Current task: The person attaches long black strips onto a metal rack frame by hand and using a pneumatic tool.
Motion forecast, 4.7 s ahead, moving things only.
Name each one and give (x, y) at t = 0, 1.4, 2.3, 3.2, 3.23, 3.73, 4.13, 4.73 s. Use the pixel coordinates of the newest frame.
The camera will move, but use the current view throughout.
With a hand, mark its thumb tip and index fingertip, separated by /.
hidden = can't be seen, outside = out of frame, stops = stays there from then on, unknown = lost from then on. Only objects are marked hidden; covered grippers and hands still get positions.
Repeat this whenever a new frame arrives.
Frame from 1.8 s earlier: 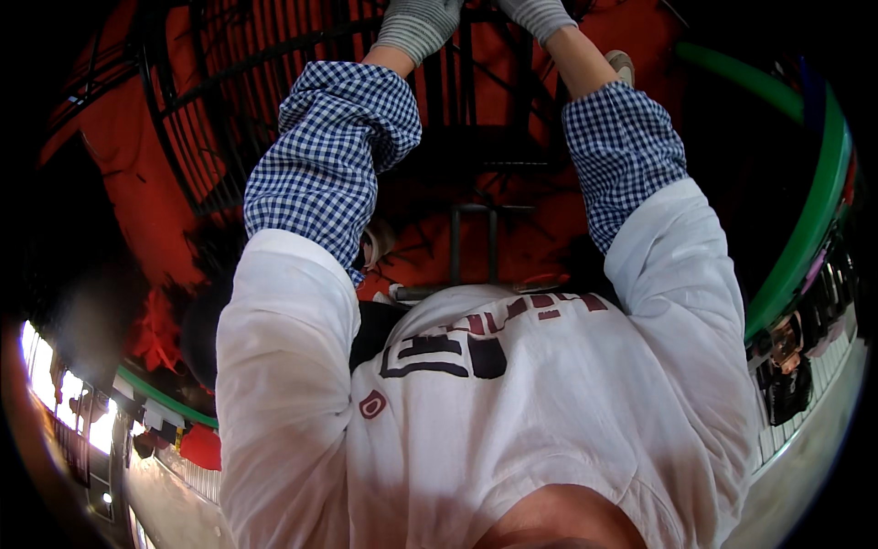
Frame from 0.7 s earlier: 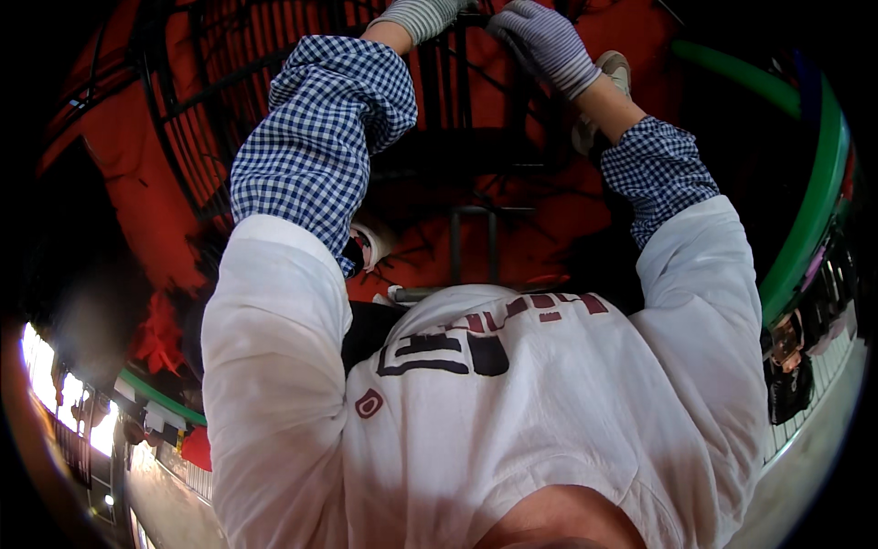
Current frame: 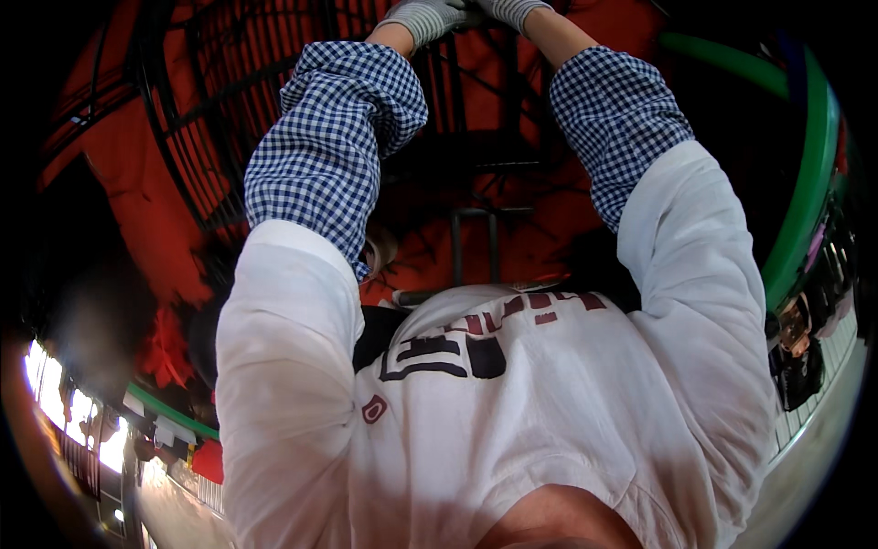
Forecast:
black metal rack frame: (350, 69) (422, 73) (415, 84) (377, 109) (377, 110) (376, 99) (473, 69) (517, 76)
grey and red pneumatic staple gun: hidden (796, 318) (628, 71) (589, 38) (589, 38) (593, 38) (803, 248) (779, 359)
left hand: (460, 19)/(448, 24) outside outside outside outside outside outside (463, 13)/(456, 11)
right hand: outside (779, 311)/(788, 318) (617, 101)/(619, 76) (592, 65)/(601, 47) (592, 66)/(601, 47) (589, 64)/(596, 49) (756, 189)/(756, 173) (773, 329)/(782, 342)

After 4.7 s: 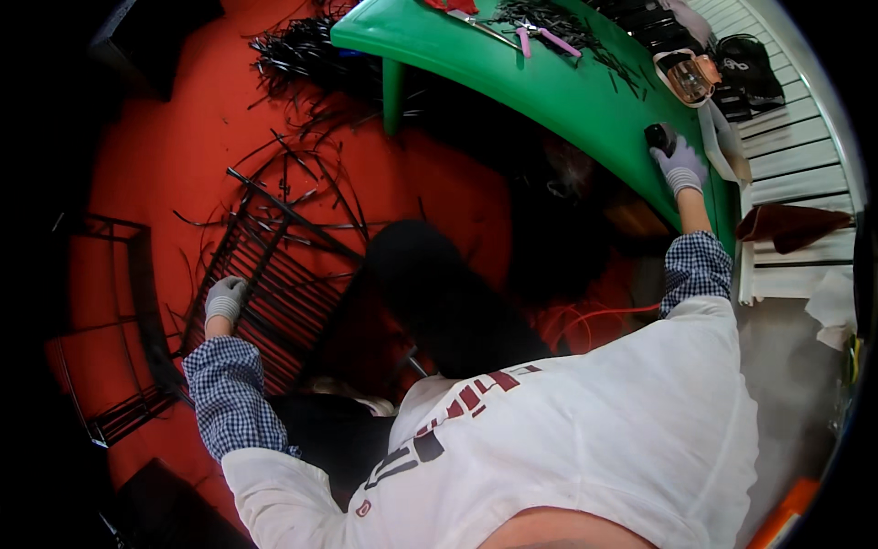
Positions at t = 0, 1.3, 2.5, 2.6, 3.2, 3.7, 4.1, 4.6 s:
black metal rack frame: (274, 288) (243, 313) (273, 307) (268, 306) (268, 306) (257, 309) (241, 291) (209, 270)
grey and red pneumatic staple gun: (661, 140) (642, 75) stops
pink-handled snips: (539, 37) (368, 137) (330, 216) (326, 221) (632, 28) (553, 30) stops
left hand: (242, 278)/(243, 278) (221, 253)/(226, 267) (267, 222)/(272, 224) (258, 215)/(265, 220) (251, 270)/(250, 261) (253, 299)/(257, 317) (251, 291)/(249, 318) (256, 289)/(250, 309)
right hand: (649, 142)/(673, 129) (356, 160)/(331, 134) (310, 220)/(285, 214) (314, 221)/(290, 213) (547, 35)/(558, 5) (320, 158)/(319, 136) (253, 159)/(261, 169) (249, 142)/(255, 155)

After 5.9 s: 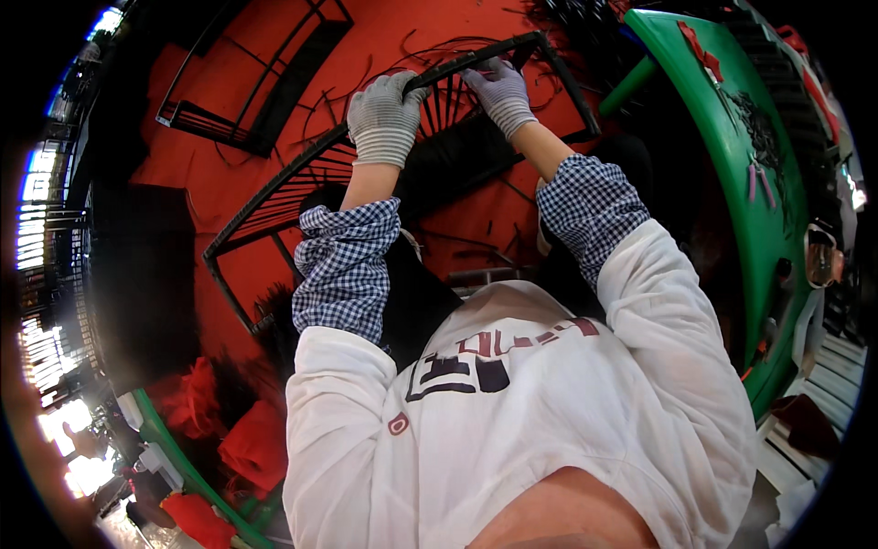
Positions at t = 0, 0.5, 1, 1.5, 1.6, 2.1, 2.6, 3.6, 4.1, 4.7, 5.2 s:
black metal rack frame: (412, 144) (420, 169) (434, 233) (493, 263) (499, 288) (500, 314) (493, 326) (466, 332) (476, 322) (492, 340) (490, 335)
long black strip: (466, 75) (486, 84) (625, 195) (549, 238) (537, 256) (539, 263) (557, 273) (586, 239) (548, 212) (542, 262) (535, 240)
left hand: (424, 85)/(409, 73) (423, 94)/(407, 81) (425, 100)/(409, 86) (459, 151)/(452, 131) (459, 174)/(453, 154) (511, 223)/(510, 197) (522, 222)/(509, 204) (535, 260)/(522, 247) (535, 263)/(545, 241) (531, 260)/(526, 236) (531, 255)/(529, 231)
right hand: (460, 70)/(473, 63) (485, 91)/(490, 90) (698, 343)/(698, 344) (578, 204)/(584, 176) (526, 182)/(532, 151) (544, 271)/(532, 282) (564, 266)/(563, 257) (528, 202)/(527, 223) (571, 127)/(566, 148) (558, 296)/(554, 265) (531, 250)/(523, 235)

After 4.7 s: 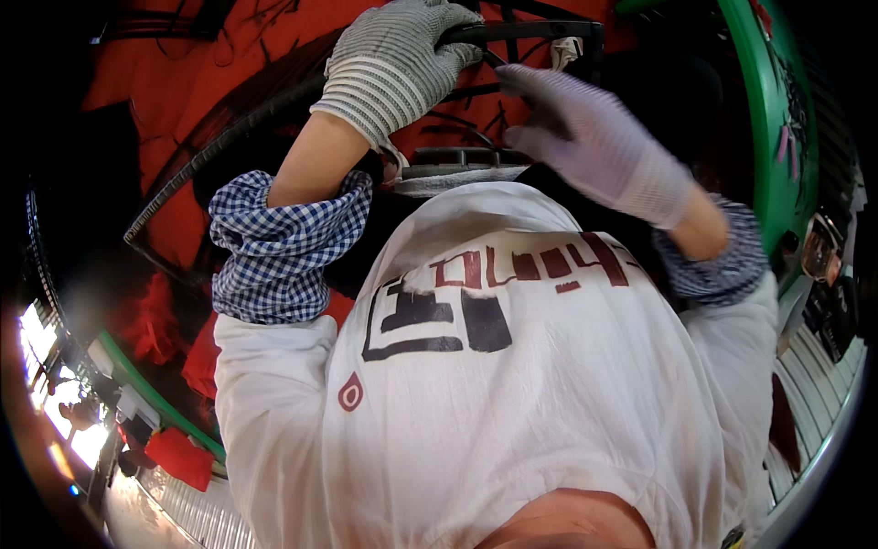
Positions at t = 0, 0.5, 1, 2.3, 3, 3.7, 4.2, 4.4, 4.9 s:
black metal rack frame: (343, 89) (339, 81) (320, 88) (324, 72) (303, 79) (316, 72) (323, 63) stops
long black strip: (494, 62) (489, 54) (472, 124) outside (490, 9) outside outside outside (478, 13)
left hand: (471, 49)/(465, 26) (474, 47)/(470, 22) (453, 69)/(439, 31) (470, 34)/(445, 11) (470, 26)/(441, 3) (485, 31)/outside (494, 36)/outside (482, 39)/outside (467, 39)/outside
right hand: (523, 103)/(510, 52) (482, 61)/(473, 53) (497, 94)/(485, 107) outside outside unknown

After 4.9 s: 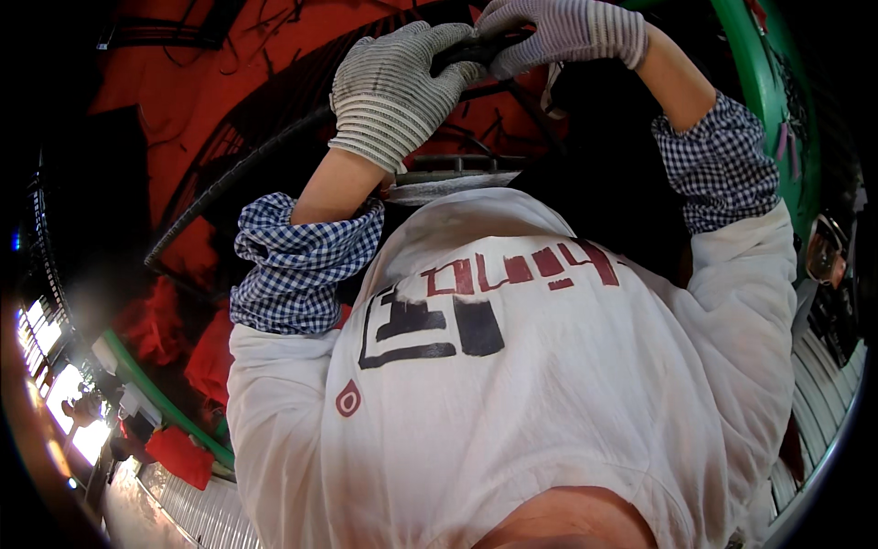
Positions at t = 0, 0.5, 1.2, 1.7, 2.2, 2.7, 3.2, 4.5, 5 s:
black metal rack frame: (336, 96) (399, 97) (349, 108) (352, 99) (361, 126) (354, 151) (346, 146) outside outside
long black strip: (480, 44) (519, 46) (569, 98) (604, 112) (524, 114) (547, 147) (505, 99) hidden (462, 31)
left hand: (470, 70)/(458, 30) (478, 60)/(463, 42) (482, 76)/(459, 61) (465, 30)/(436, 24) (479, 86)/(458, 64) (481, 134)/(468, 102) (467, 136)/(451, 105) unknown
right hand: (499, 74)/(480, 44) (514, 109)/(514, 76) (665, 118)/(637, 135) (709, 258)/(712, 269) (604, 117)/(602, 97) (497, 115)/(497, 108) (487, 82)/(490, 80) unknown

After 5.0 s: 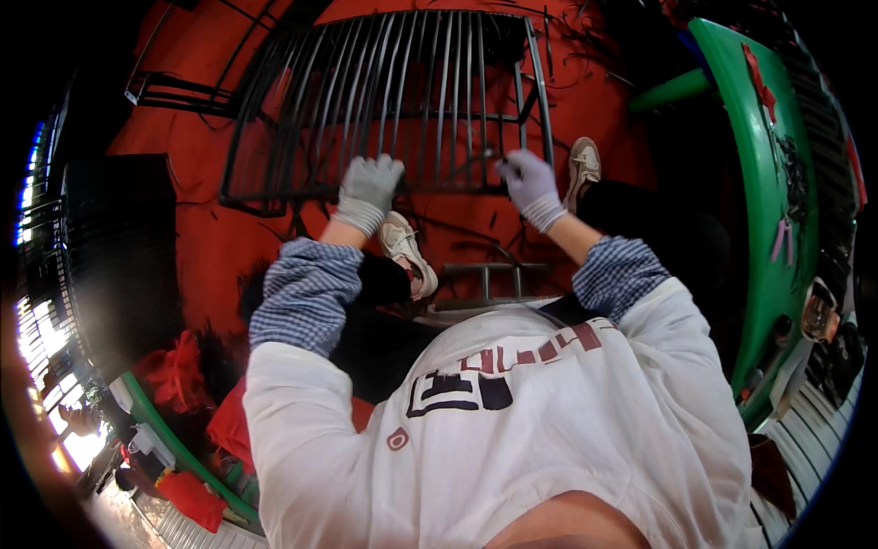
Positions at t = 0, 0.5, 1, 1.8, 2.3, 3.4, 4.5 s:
black metal rack frame: (398, 110) (400, 138) (404, 146) (405, 136) (414, 143) (410, 104) (380, 175)
long black strip: (483, 158) (502, 142) (438, 41) (431, 84) hidden outside (465, 218)
left hand: (384, 178)/(394, 165) (405, 231)/(407, 216) (411, 250)/(405, 231) (411, 264)/(398, 249) (443, 113)/(445, 111) (376, 34)/(380, 26) (376, 99)/(366, 91)
right hand: (498, 161)/(507, 165) (476, 99)/(471, 97) (472, 26)/(481, 30) (474, 31)/(483, 37) (480, 26)/(486, 32) outside/(483, 5) (488, 204)/(486, 193)

